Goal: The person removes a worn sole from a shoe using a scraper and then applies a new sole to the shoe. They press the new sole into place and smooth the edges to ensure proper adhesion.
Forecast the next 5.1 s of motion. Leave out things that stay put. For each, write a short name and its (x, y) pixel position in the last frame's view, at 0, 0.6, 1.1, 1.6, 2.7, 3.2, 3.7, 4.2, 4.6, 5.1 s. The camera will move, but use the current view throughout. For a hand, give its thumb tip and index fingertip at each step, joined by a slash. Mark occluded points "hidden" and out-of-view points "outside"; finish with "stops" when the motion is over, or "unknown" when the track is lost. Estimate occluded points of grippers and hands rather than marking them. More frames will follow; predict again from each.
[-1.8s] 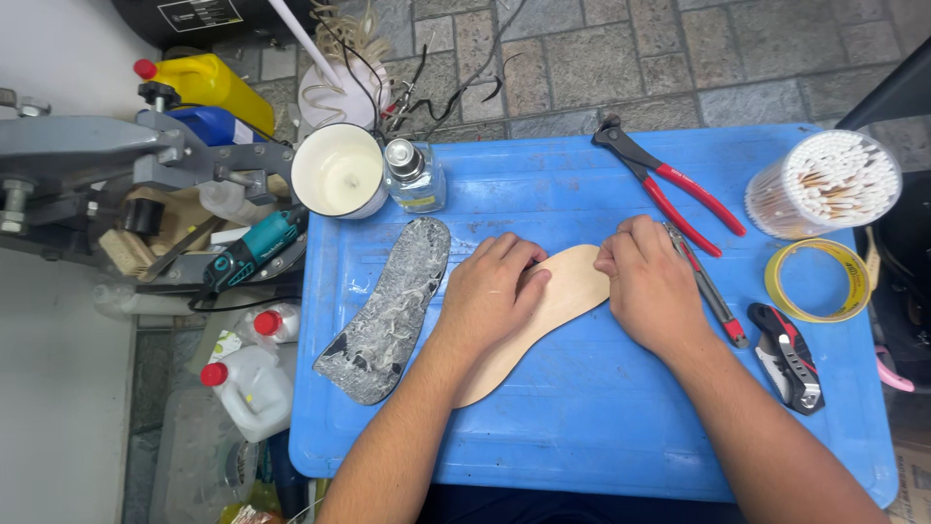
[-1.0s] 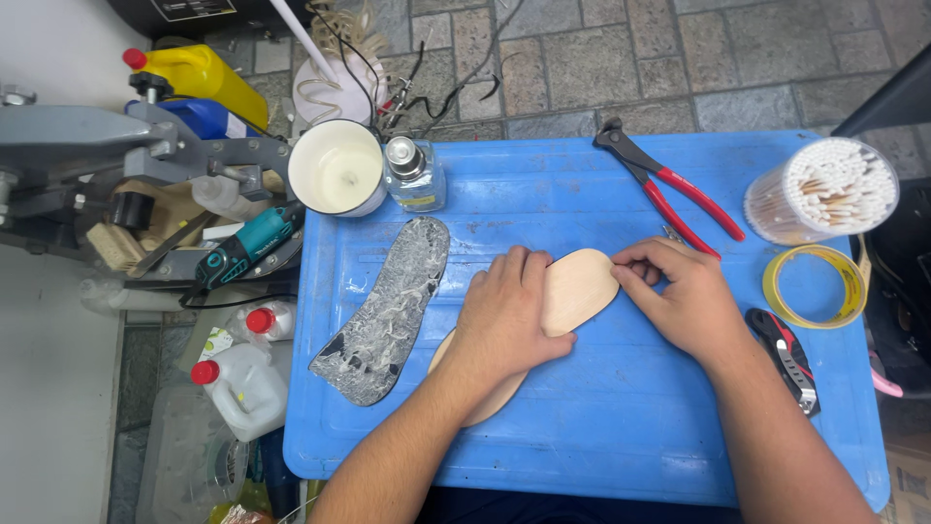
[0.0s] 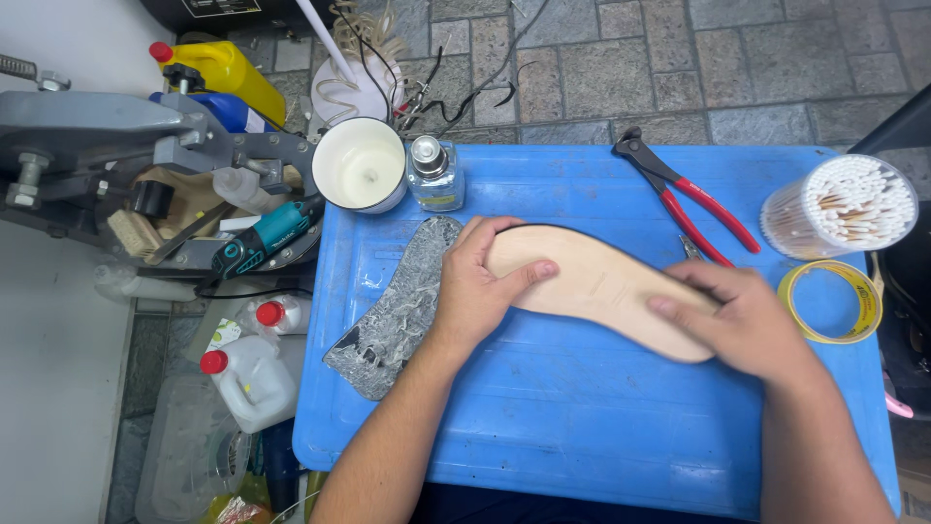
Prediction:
tan shoe sole with black rim: (604, 287) (606, 290) (611, 290) (601, 282) (608, 297) (556, 270) (584, 289) stops
worn gray insole: (399, 309) (399, 309) (399, 309) (399, 309) (399, 309) (399, 309) (399, 309) (438, 312) (433, 306) (428, 307)
left hand: (552, 268)/(523, 232) (646, 356)/(578, 217) (643, 355)/(584, 217) (617, 317)/(592, 259) (547, 279)/(552, 210) (529, 242)/(537, 229) (552, 262)/(550, 265) (429, 289)/(427, 272) (428, 282)/(428, 268) (405, 302)/(381, 280)
right hand: (661, 300)/(663, 290) (646, 272)/(614, 260) (656, 292)/(628, 283) (614, 333)/(635, 240) (639, 385)/(630, 264) (591, 351)/(593, 275) (627, 271)/(619, 277) (628, 283)/(648, 243) (610, 295)/(619, 262) (605, 304)/(610, 276)

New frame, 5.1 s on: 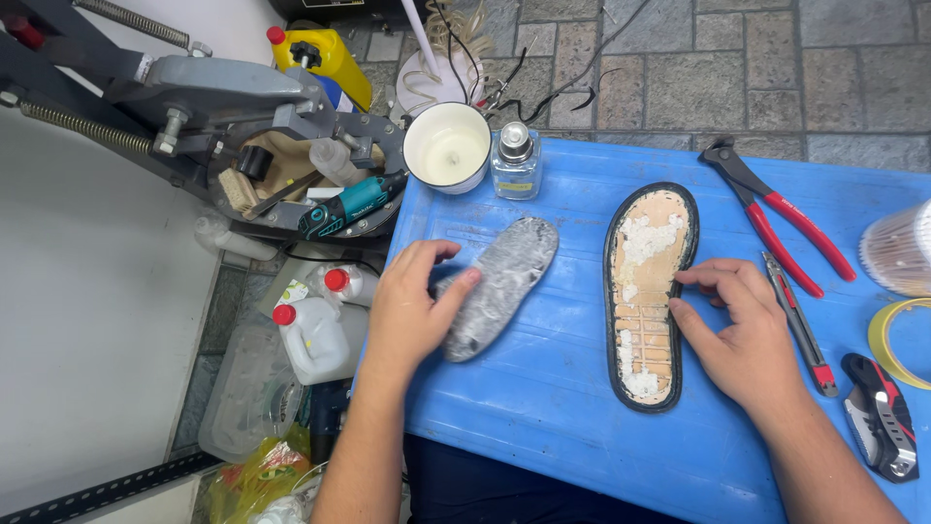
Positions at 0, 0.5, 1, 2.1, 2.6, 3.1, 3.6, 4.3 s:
tan shoe sole with black rim: (646, 294) (646, 294) (646, 294) (646, 294) (646, 294) (646, 294) (665, 281) (680, 285)
worn gray insole: (492, 288) (518, 306) (611, 284) (627, 294) (523, 291) (478, 288) stops
left hand: (473, 279)/(452, 255) (477, 356)/(484, 319) (591, 306)/(599, 288) (628, 327)/(596, 333) (496, 326)/(495, 305) (552, 328)/(556, 296) (630, 252)/(621, 219) (668, 299)/(676, 288)
right hand: (674, 308)/(683, 280) (636, 339)/(635, 303) (630, 342)/(644, 298) (667, 292)/(664, 294) (686, 288)/(711, 272) (664, 299)/(685, 273) (684, 299)/(728, 256) (693, 293)/(702, 251)

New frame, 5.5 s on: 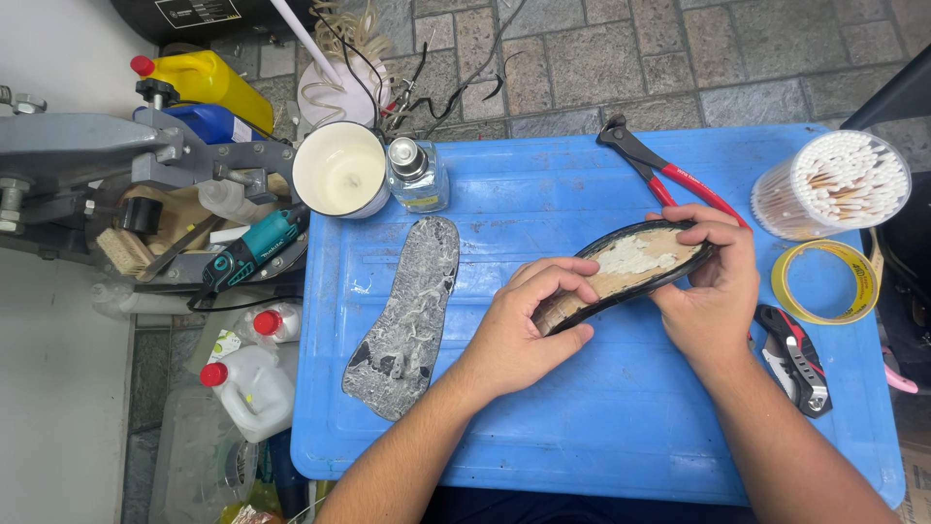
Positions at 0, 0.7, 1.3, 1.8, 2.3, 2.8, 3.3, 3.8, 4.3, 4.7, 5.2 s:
tan shoe sole with black rim: (623, 271) (590, 249) (579, 256) (591, 288) (590, 271) (576, 277) (560, 274) (564, 262) (571, 263) (564, 255) (566, 278)
slim gray and red utility knife: (712, 292) (712, 292) (712, 292) (712, 292) (712, 292) (712, 292) (702, 264) (711, 299) (710, 305) (707, 305) (714, 284)
left hand: (586, 334)/(587, 298) (540, 276)/(520, 263) (575, 311)/(551, 292) (576, 313)/(561, 296) (552, 306)/(528, 283) (538, 310)/(513, 281) (510, 300)/(497, 288) (493, 291)/(485, 279) (499, 290)/(492, 275) (495, 279)/(497, 267) (526, 290)/(507, 222)
right hand: (632, 272)/(690, 239) (685, 261)/(682, 237) (592, 320)/(585, 247) (646, 342)/(604, 298) (653, 284)/(661, 245) (690, 280)/(697, 234) (692, 268)/(704, 237) (715, 241)/(692, 222) (703, 246)/(678, 241) (700, 255)/(681, 253) (673, 295)/(656, 239)

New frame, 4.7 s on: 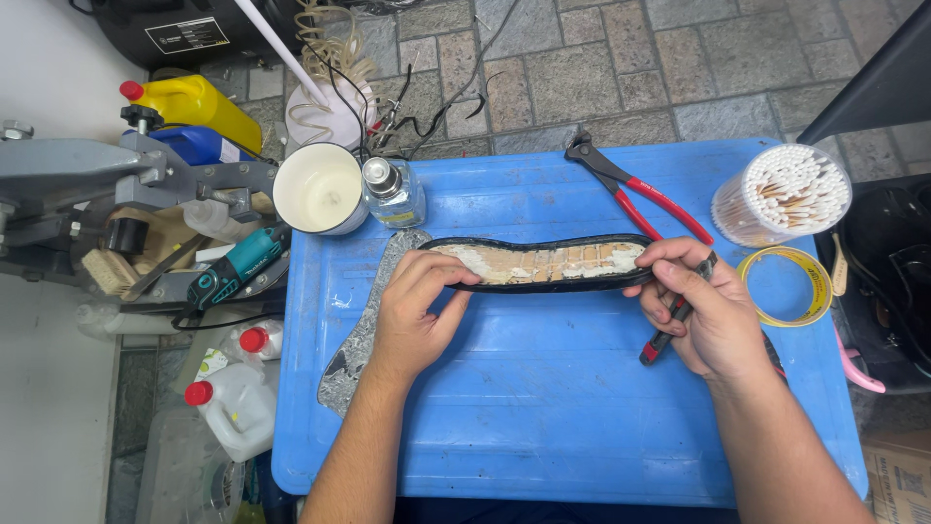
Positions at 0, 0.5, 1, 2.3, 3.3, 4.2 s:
tan shoe sole with black rim: (535, 265) (541, 288) (553, 299) (567, 364) (548, 339) (543, 285)
slim gray and red utility knife: (676, 311) (670, 292) (649, 290) (584, 315) (582, 308) (602, 334)
left hand: (470, 289)/(471, 278) (502, 300)/(481, 233) (512, 303)/(496, 275) (564, 383)/(562, 355) (546, 323)/(546, 311) (538, 293)/(544, 295)
right hand: (668, 264)/(651, 261) (645, 303)/(628, 248) (633, 293)/(625, 265) (592, 353)/(586, 327) (576, 315)/(582, 294) (593, 328)/(598, 307)

